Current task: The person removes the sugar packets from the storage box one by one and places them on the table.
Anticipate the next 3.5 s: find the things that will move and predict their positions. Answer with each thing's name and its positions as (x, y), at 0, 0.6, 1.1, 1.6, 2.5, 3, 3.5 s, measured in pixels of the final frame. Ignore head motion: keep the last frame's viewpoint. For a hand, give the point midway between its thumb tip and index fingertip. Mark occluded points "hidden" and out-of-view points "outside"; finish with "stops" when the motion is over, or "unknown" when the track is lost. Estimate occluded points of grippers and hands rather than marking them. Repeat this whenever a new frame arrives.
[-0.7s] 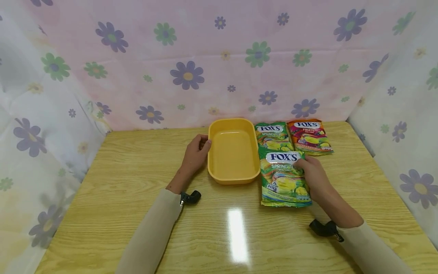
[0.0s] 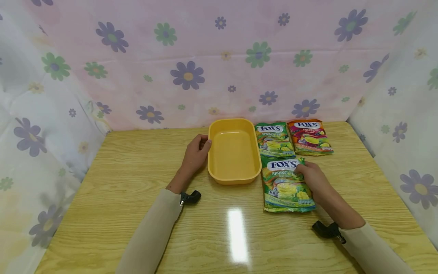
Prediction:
right hand: (288, 169) (286, 170) (288, 172) (290, 170) (294, 162) (294, 148) (300, 138)

